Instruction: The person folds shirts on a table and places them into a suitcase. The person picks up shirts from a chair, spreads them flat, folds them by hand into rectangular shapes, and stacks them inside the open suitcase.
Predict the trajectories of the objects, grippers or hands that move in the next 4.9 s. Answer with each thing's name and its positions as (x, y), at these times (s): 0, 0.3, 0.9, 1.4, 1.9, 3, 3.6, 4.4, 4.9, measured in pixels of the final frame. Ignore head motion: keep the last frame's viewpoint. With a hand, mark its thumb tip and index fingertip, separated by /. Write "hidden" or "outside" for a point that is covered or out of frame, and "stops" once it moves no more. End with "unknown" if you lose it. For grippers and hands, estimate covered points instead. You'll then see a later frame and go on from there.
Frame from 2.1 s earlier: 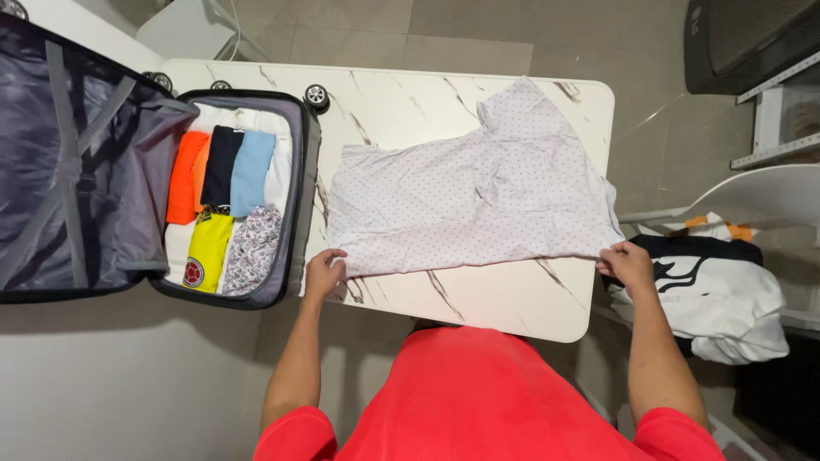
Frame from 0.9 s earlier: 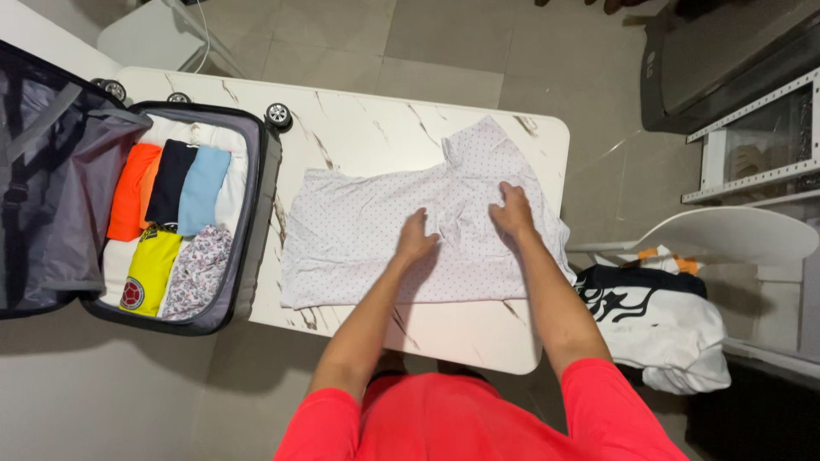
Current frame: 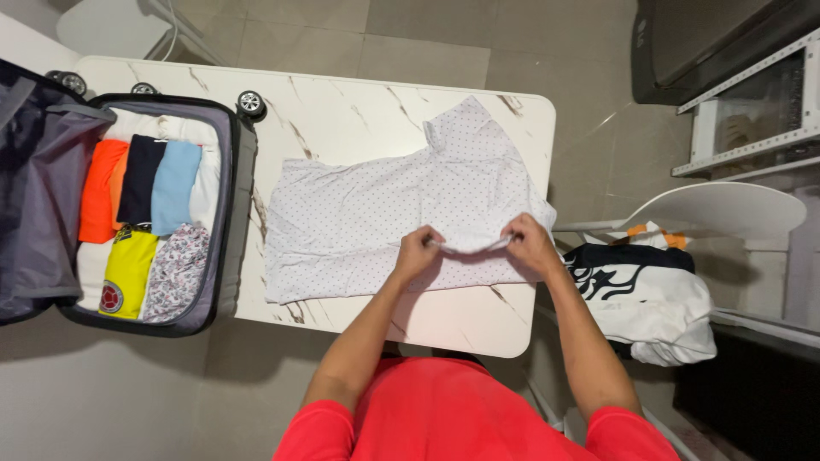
white dotted shirt: (413, 220) (407, 224) (391, 209) (380, 193) (401, 237) (404, 250) (429, 249) (407, 243) (402, 234)
left hand: (434, 243)/(439, 242) (420, 273)/(429, 270) (288, 167)/(296, 142) (281, 154)/(276, 151) (288, 237)/(277, 233) (454, 275)/(461, 263) (450, 269)/(455, 263) (446, 229)/(439, 220) (338, 230)/(324, 208)
right hand: (508, 243)/(505, 236) (510, 258)/(504, 257) (463, 106)/(475, 79) (481, 78)/(480, 75) (511, 242)/(511, 241) (499, 283)/(502, 271) (514, 289)/(511, 284) (504, 224)/(507, 207) (442, 256)/(444, 226)

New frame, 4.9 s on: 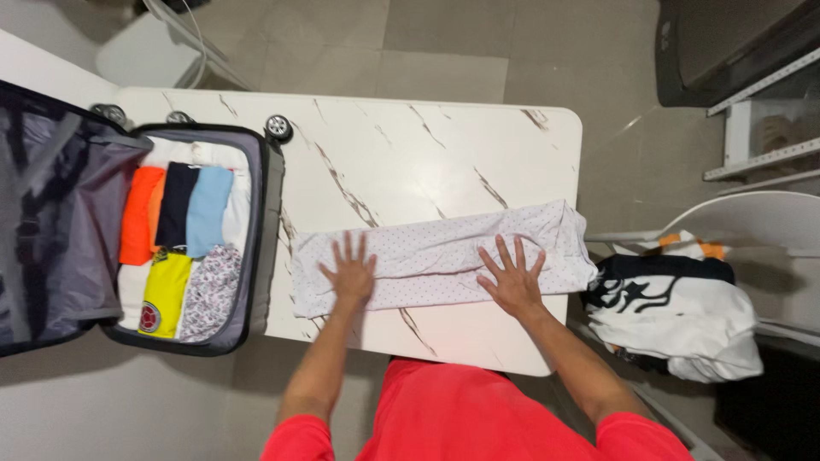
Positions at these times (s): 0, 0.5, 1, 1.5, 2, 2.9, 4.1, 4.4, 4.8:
white dotted shirt: (438, 260) (430, 259) (441, 262) (464, 255) (499, 257) (505, 260) (484, 265) (450, 268) (430, 271)
left hand: (376, 256)/(362, 234) (335, 250)/(305, 229) (317, 283)/(297, 281) (402, 272)/(390, 246) (514, 285)/(516, 274) (534, 241)/(526, 231) (414, 263)/(406, 252) (398, 313)/(394, 302) (390, 327)/(383, 290)
right hand: (479, 282)/(480, 252) (486, 257)/(497, 229) (363, 275)/(361, 259) (374, 245)/(367, 235) (543, 262)/(546, 242) (532, 277)/(539, 263) (464, 285)/(483, 263) (429, 317)/(441, 281) (427, 352)/(418, 314)

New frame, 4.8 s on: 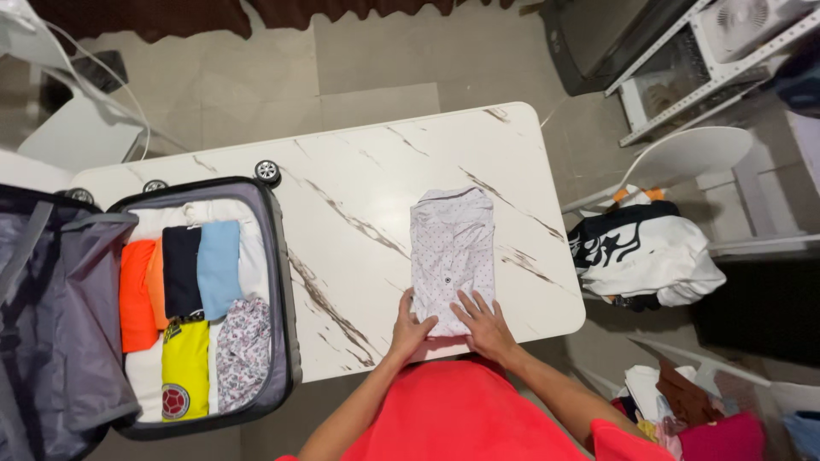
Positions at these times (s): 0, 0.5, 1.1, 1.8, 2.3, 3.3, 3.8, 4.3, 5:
white dotted shirt: (452, 260) (452, 245) (450, 241) (448, 231) (449, 235) (455, 260) (456, 259) (452, 245) (453, 236)
left hand: (435, 321)/(412, 293) (427, 287)/(428, 282) (421, 271)/(415, 277) (433, 266)/(428, 262) (431, 294)/(432, 266) (438, 304)/(430, 299) (448, 318)/(440, 292) (437, 278)/(431, 273) (449, 283)/(435, 252)
right hand: (470, 337)/(452, 303) (479, 293)/(468, 282) (469, 307)/(449, 281) (483, 250)/(470, 242) (481, 282)/(474, 261) (488, 300)/(488, 288) (486, 319)/(468, 296) (482, 270)/(481, 255) (477, 268)/(459, 245)

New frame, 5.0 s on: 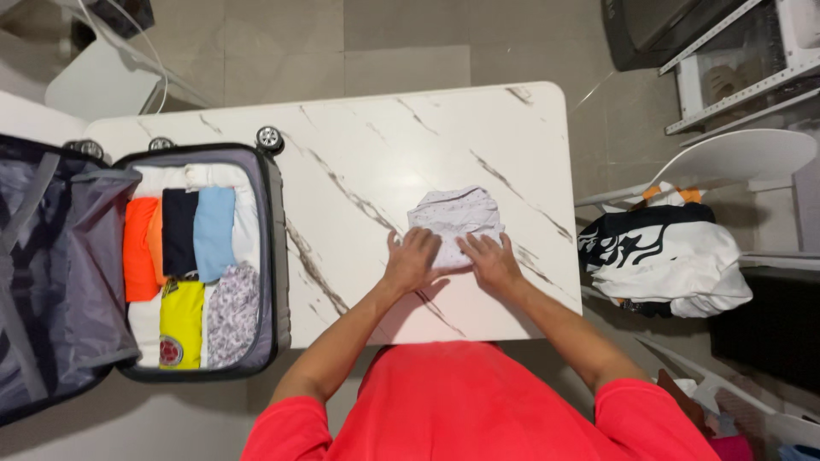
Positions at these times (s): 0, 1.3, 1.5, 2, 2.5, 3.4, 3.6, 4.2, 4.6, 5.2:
white dotted shirt: (455, 227) (224, 306) (195, 330) (211, 337) (179, 340) (158, 317) (163, 322) (174, 320) (175, 328) hidden
left hand: (445, 275)/(434, 242) (223, 334)/(203, 332) (204, 351)/(186, 349) (239, 346)/(230, 329) (186, 328)/(171, 307) (175, 316)/(162, 293) (177, 315)/(165, 295) (187, 355)/(180, 290) (185, 358)/(178, 299) (260, 294)/(258, 266)
right hand: (477, 262)/(460, 237) (248, 274)/(234, 261) (187, 303)/(181, 291) (183, 328)/(185, 308) (188, 302)/(186, 289) (203, 347)/(172, 303) (218, 367)/(184, 309) (227, 352)/(212, 287) (224, 357)/(208, 294) (497, 292)/(498, 287)

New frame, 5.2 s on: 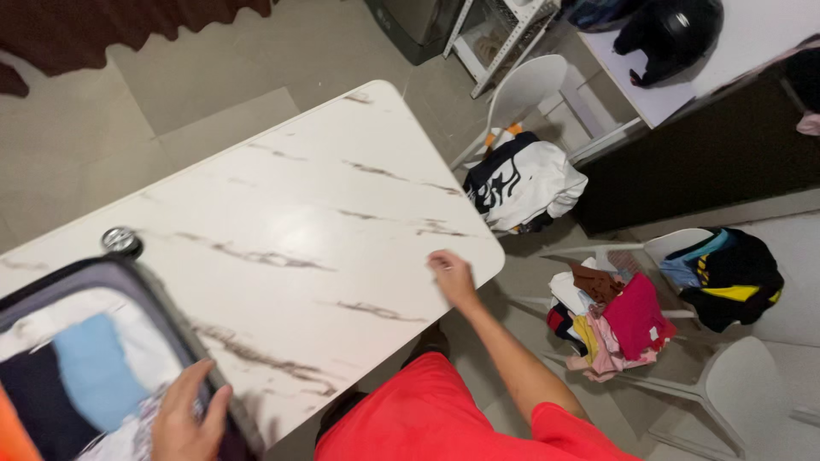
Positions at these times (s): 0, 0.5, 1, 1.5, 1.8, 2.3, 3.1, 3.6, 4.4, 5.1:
black and white flame-print shirt: (525, 183) (525, 183) (528, 167) (559, 132) (512, 173) (377, 133) (385, 157) (346, 221) (334, 232) (346, 250)
left hand: (227, 388)/(209, 362) (484, 199)/(480, 173) (543, 155)/(544, 124) (577, 139)/(576, 125) (616, 93)/(641, 75) (60, 57)/(50, 53) outside (22, 184)/(0, 185) (303, 379)/(281, 396) (281, 403)/(267, 406)
right hand: (433, 263)/(431, 259) (535, 200)/(538, 194) (542, 164)/(541, 161) (590, 143)/(581, 129) (529, 185)/(515, 149) outside outside outside (445, 275)/(463, 272) (494, 283)/(494, 272)

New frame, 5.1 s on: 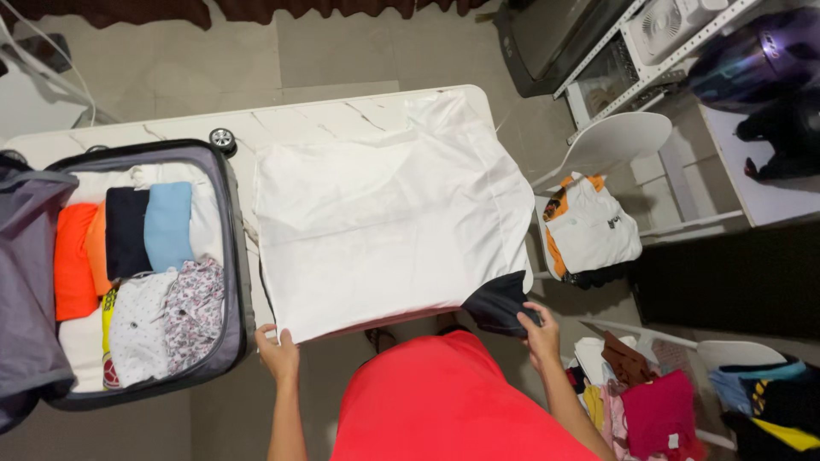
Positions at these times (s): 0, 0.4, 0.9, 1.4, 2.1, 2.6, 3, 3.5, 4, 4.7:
black and white flame-print shirt: (395, 228) (401, 235) (396, 198) (397, 211) (395, 210) (393, 203) (399, 193) (406, 187) (397, 191) (371, 193)
left hand: (286, 331)/(274, 327) (296, 343)/(295, 323) (260, 269)/(256, 271) (282, 276)/(263, 254) (280, 299)/(279, 290) (393, 239)/(389, 230) (451, 204)/(450, 195) (434, 227)/(434, 209) (422, 235)/(425, 223) (265, 163)/(268, 153)
right hand: (520, 315)/(524, 305) (533, 310)/(529, 297) (521, 195)/(519, 198) (511, 230)/(518, 223) (513, 239)/(518, 240) (476, 188)/(475, 175) (458, 173)/(452, 163) (502, 200)/(488, 187) (489, 232)/(482, 220) (434, 94)/(439, 90)

